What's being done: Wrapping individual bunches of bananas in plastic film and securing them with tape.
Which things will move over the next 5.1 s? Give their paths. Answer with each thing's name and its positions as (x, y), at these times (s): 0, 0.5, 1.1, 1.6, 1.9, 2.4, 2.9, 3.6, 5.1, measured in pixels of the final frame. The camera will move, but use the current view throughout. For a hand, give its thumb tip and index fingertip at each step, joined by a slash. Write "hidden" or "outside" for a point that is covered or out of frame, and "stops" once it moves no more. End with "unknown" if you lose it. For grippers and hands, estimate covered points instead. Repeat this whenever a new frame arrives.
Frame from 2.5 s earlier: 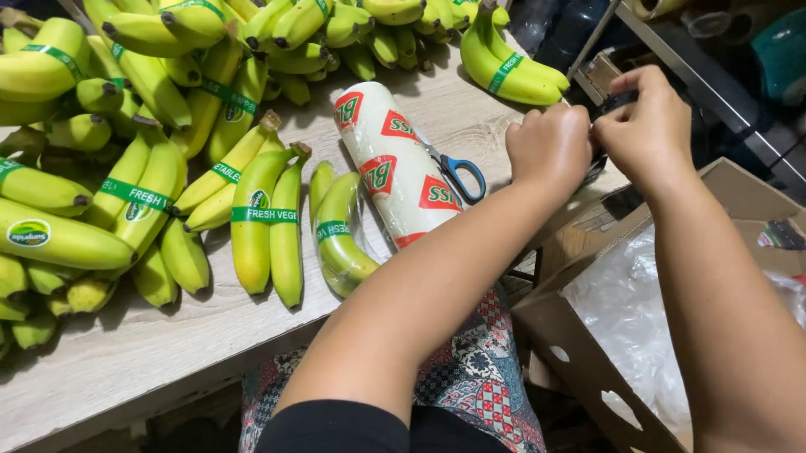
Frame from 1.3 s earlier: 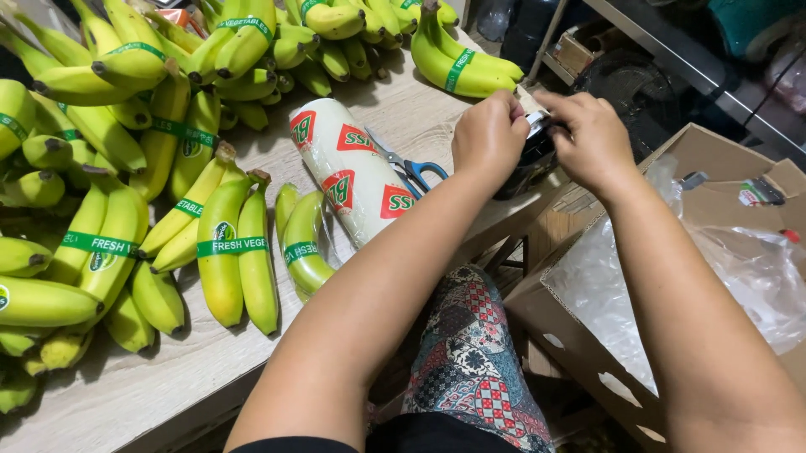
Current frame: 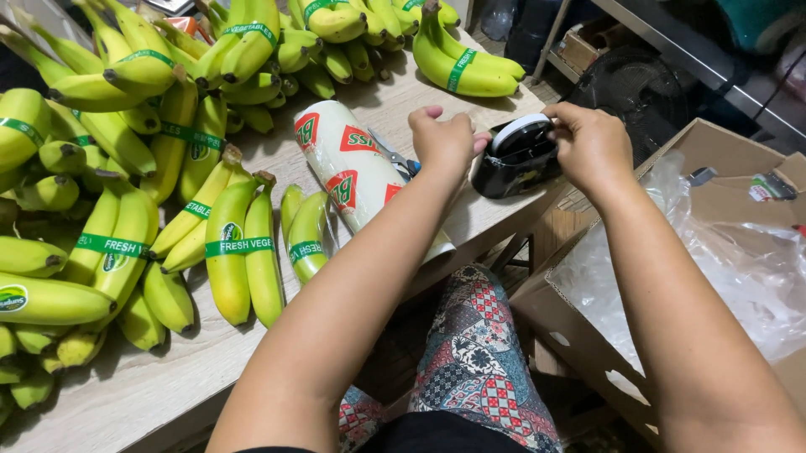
black tape dispenser: (516, 159) (506, 164) (530, 156) (510, 156) (487, 155) (501, 155) (482, 151) stops
film-wrapped banana bunch: (306, 239) (306, 239) (306, 239) (306, 239) (306, 239) (306, 239) (306, 239) (306, 239) (349, 332)
left hand: (460, 121)/(437, 114) (489, 107)/(469, 93) (522, 178)/(492, 139) (485, 173)/(483, 118) (449, 160)/(473, 108) (465, 133)/(494, 90) (560, 188)/(557, 176) (354, 238)/(277, 194) (294, 285)/(326, 291)
right hand: (557, 132)/(540, 120) (505, 131)/(512, 117) (560, 102)/(559, 111) (604, 104)/(599, 111) (586, 165)/(576, 160) (555, 186)/(543, 184) (528, 164)/(528, 176) (592, 191)/(585, 189) (454, 360)/(456, 355)

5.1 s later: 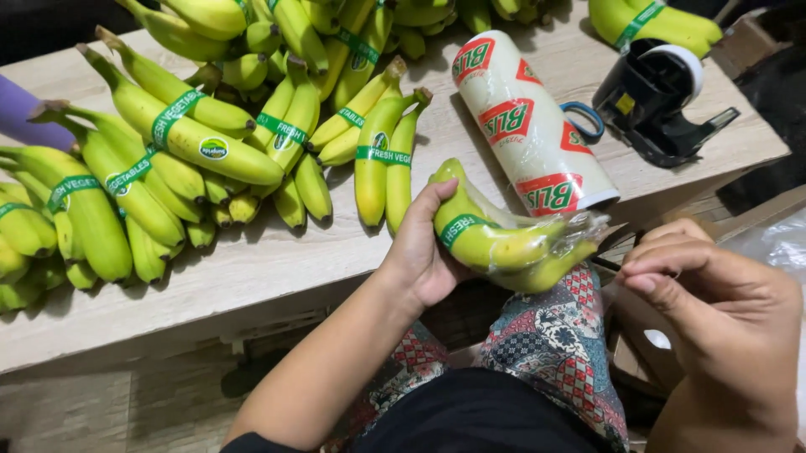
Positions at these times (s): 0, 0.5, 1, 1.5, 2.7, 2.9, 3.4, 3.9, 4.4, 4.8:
film-wrapped banana bunch: (497, 239) (489, 253) (490, 258) (485, 257) (490, 257) (489, 263) (471, 322) (489, 345) (489, 329) (517, 321)
left hand: (454, 182)/(474, 200) (455, 187)/(461, 193) (463, 191)/(473, 203) (460, 207)/(443, 196) (473, 244)/(433, 191) (477, 270)/(431, 192) (393, 283)/(458, 219) (440, 339)/(499, 259) (441, 325)/(500, 254) (453, 321)/(506, 258)
right hand: (632, 277)/(634, 273) (564, 307)/(562, 299) (553, 299)/(542, 292) (543, 291)/(546, 278) (575, 311)/(569, 287) (541, 294)/(551, 275) (790, 102)/(783, 97) (700, 92)/(699, 110) (769, 99)/(768, 102) (728, 133)/(749, 145)

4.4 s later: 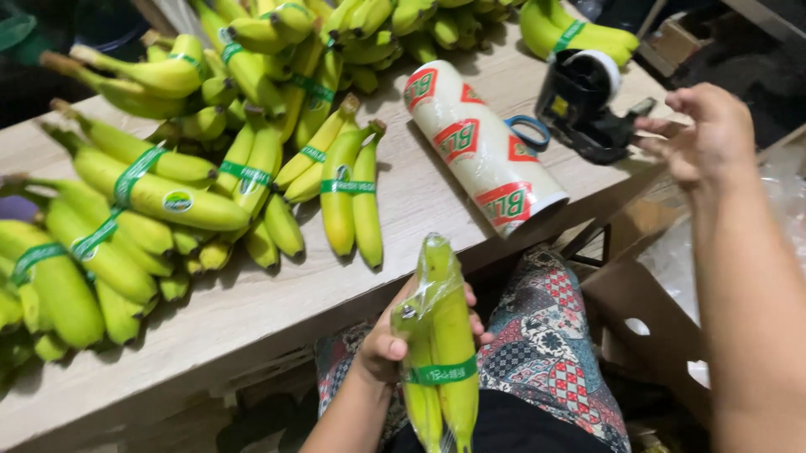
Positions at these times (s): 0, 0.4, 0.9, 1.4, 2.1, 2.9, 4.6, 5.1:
film-wrapped banana bunch: (437, 346) (438, 345) (470, 345) (492, 285) (464, 322) (423, 326) hidden (746, 335)
left hand: (407, 347)/(459, 271) (417, 343)/(464, 273) (450, 370)/(480, 265) (512, 349)/(477, 246) (513, 382)/(487, 266) (436, 336)/(449, 253) (667, 438)/(682, 405) (605, 427)/(627, 408)
right hand: (680, 100)/(680, 102) (653, 132)/(672, 141) (655, 155)/(687, 175) (531, 310)/(579, 323) (515, 324)/(498, 319) (507, 346)/(468, 295) unknown

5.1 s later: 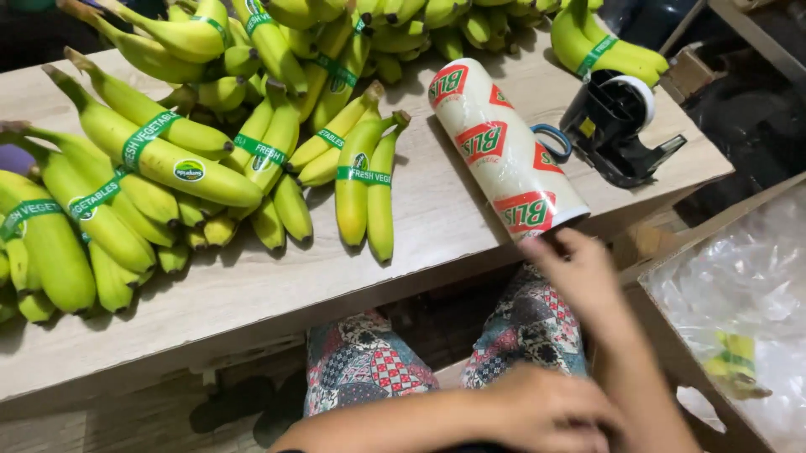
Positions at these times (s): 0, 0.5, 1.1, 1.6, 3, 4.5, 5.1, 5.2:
Bliss plastic film roll: (505, 151) (502, 156) (523, 200) (553, 219) (530, 184) (467, 225) (474, 235) (440, 215)
pair of bananas with green band: (366, 180) (366, 180) (366, 180) (366, 180) (366, 180) (359, 185) (509, 27) (540, 52)
left hand: (603, 441)/(625, 424) (375, 250)/(360, 234) (477, 215)/(461, 155) (501, 211)/(500, 201) (459, 120)/(455, 118) (503, 236)/(499, 237) (454, 224)/(450, 226) (439, 203)/(435, 202)
right hand: (523, 240)/(535, 257) (516, 225)/(525, 222) (584, 265)/(584, 251) (639, 243)/(633, 230) (559, 195)/(589, 147) (362, 151)/(370, 148) outside outside/(533, 3)

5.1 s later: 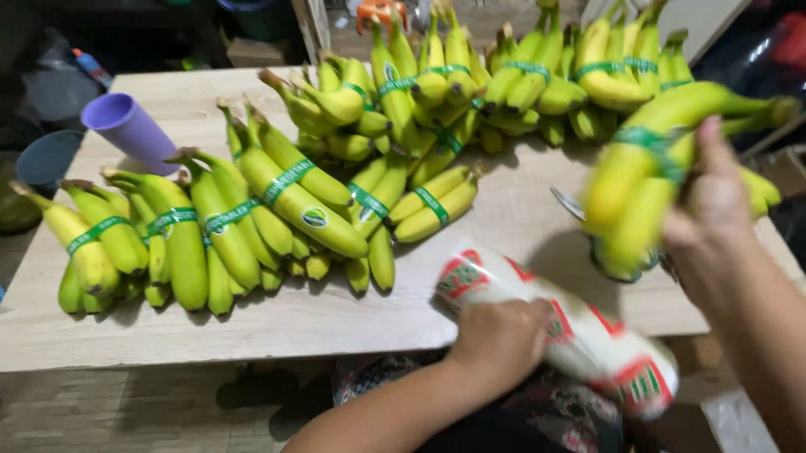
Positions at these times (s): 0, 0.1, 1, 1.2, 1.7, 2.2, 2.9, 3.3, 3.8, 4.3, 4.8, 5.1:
Bliss plastic film roll: (557, 327) (531, 303) (513, 326) stops
pair of bananas with green band: (649, 157) (672, 183) (547, 239) (549, 236) (533, 275) (522, 292) (526, 288) (526, 286) (520, 285) (521, 282) (523, 284) (526, 275)
left hand: (546, 321)/(540, 320) (540, 302)/(536, 300) (564, 263)/(568, 260) (578, 278)/(584, 273) (603, 258)/(606, 258) (583, 241)/(588, 239) (526, 205)/(473, 232) (531, 210)/(466, 231) (530, 216)/(466, 225) (529, 218)/(465, 223) (531, 221)/(466, 225) (538, 230)/(471, 221)
right hand: (710, 116)/(666, 115) (729, 129)/(672, 131) (504, 192)/(499, 202) (506, 188)/(498, 191) (472, 233)/(469, 240) (471, 247)/(461, 248) (563, 239)/(535, 221) (572, 328)/(604, 300) (636, 288)/(622, 264) (614, 285)/(603, 281) (589, 291)/(599, 268) (611, 255)/(611, 264)

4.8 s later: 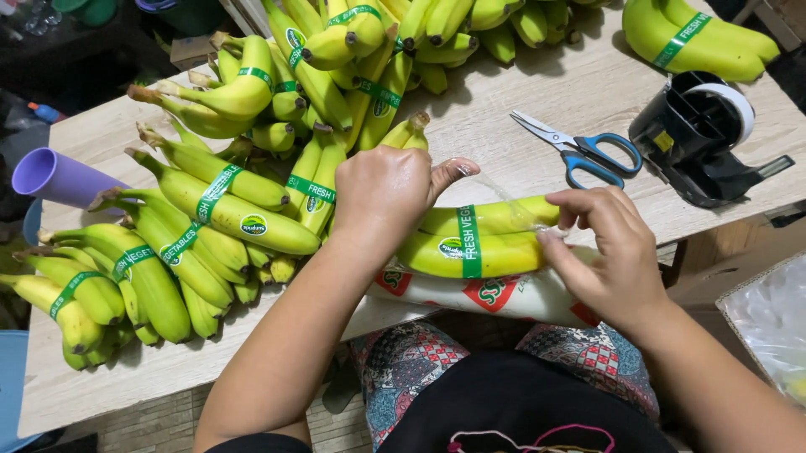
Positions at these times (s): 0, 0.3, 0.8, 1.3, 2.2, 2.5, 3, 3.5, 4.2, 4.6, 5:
pair of bananas with green band: (476, 239) (477, 228) (481, 214) (481, 220) (490, 235) (494, 239) (488, 242) (489, 247) (487, 245) (474, 239) (475, 239)
left hand: (471, 167)/(409, 188) (478, 176)/(409, 185) (452, 181)/(392, 203) (436, 184)/(402, 203) (439, 209)/(398, 237) (447, 212)/(400, 239) (444, 220)/(394, 250) (443, 229)/(395, 256) (442, 215)/(388, 233) (446, 210)/(399, 231) (390, 223)/(436, 232)
right hand: (544, 230)/(550, 202) (565, 182)/(567, 192) (614, 177)/(615, 191) (616, 173)/(615, 191) (611, 210)/(609, 223) (604, 234)/(603, 226) (572, 242)/(572, 235) (601, 197)/(599, 204) (567, 224)/(573, 211) (497, 266)/(496, 216) (506, 256)/(508, 211)

